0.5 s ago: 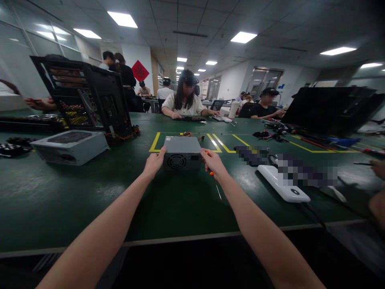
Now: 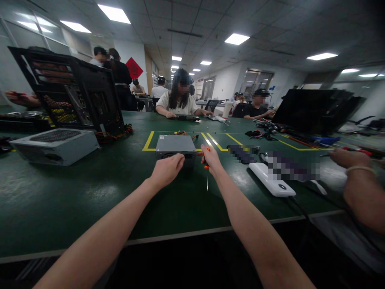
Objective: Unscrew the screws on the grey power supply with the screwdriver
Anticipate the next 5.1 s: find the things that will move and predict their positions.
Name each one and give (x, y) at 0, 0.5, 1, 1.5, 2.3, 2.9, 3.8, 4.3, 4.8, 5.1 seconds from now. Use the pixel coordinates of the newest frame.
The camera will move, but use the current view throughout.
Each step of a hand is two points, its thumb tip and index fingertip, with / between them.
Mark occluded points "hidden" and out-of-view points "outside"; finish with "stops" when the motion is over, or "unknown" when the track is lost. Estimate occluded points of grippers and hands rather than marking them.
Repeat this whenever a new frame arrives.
orange and black screwdriver: (207, 161) (203, 161) (203, 163) (206, 163) (210, 151) (225, 150) (229, 151) (231, 155) (224, 164) (208, 177)
left hand: (181, 159)/(181, 158) (194, 170)/(193, 169) (190, 162)/(195, 158) (181, 165)/(186, 164) (188, 172)/(188, 171) (188, 163)/(187, 162) (191, 163)/(195, 168) (193, 163)/(195, 168) (188, 159)/(192, 163) (186, 156)/(188, 158)
right hand: (201, 144)/(201, 149) (190, 149)/(197, 151) (195, 145)/(198, 152) (199, 143)/(200, 150) (213, 136)/(207, 149) (238, 134)/(226, 148) (246, 135)/(231, 151) (250, 138)/(233, 154) (234, 154)/(219, 167) (218, 180)/(204, 173)

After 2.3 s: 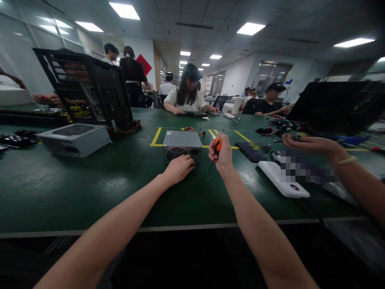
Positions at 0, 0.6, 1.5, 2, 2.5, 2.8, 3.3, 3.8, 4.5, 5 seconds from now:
orange and black screwdriver: (217, 147) (233, 145) (236, 147) (239, 150) (231, 159) (214, 171) (197, 192) (194, 184) (193, 182) (193, 181)
left hand: (194, 167)/(194, 167) (194, 158)/(193, 157) (197, 159)/(201, 163) (199, 159)/(201, 163) (195, 155)/(198, 158) (192, 151)/(194, 154) (193, 152)/(194, 157) (186, 151)/(194, 157) stops
right hand: (221, 132)/(214, 145) (247, 129)/(234, 144) (256, 130)/(239, 146) (260, 132)/(241, 149) (242, 149)/(225, 162) (224, 175)/(210, 167) (196, 194)/(195, 179) (195, 185)/(193, 174) (195, 182)/(193, 172) (192, 176)/(193, 171)

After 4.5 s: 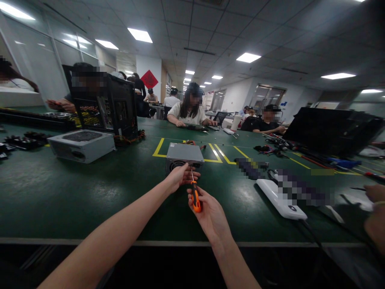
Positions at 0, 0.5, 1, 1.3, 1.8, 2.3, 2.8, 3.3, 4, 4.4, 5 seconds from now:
left hand: (189, 164)/(196, 169) (189, 163)/(195, 169) (192, 168)/(196, 169) (193, 170)/(195, 170) (179, 158)/(181, 155) (177, 163)/(177, 155) (187, 165)/(192, 157) (186, 166)/(191, 157) stops
right hand: (197, 196)/(195, 186) (194, 190)/(195, 184) (194, 187)/(192, 184) (195, 186)/(193, 185) (197, 185)/(195, 186) (195, 183)/(195, 184) (196, 186)/(194, 186) stops

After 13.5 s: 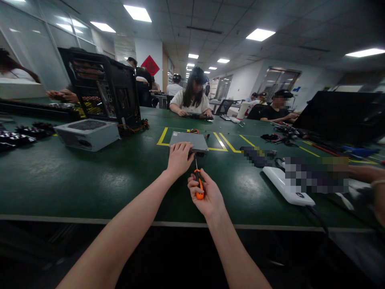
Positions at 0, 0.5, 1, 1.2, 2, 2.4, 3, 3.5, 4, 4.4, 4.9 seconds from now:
orange and black screwdriver: (199, 184) (199, 184) (199, 184) (199, 184) (201, 184) (201, 184) (204, 186) (212, 194) (211, 194) (208, 196) (206, 197)
left hand: (193, 154)/(194, 148) (193, 154)/(194, 147) (193, 154)/(194, 147) (193, 153)/(194, 147) (193, 154)/(194, 147) (193, 153)/(194, 147) (193, 153)/(194, 147) (192, 158)/(193, 157) (194, 167)/(193, 169) (198, 151)/(196, 158) (200, 152)/(196, 158)
right hand: (199, 173)/(195, 173) (199, 173)/(196, 173) (199, 173)/(194, 171) (200, 172)/(198, 172) (199, 174)/(196, 172) (200, 174)/(195, 172) (202, 176)/(198, 172) (212, 183)/(209, 179) (211, 183)/(207, 179) (206, 182)/(199, 182) (204, 182)/(198, 183)

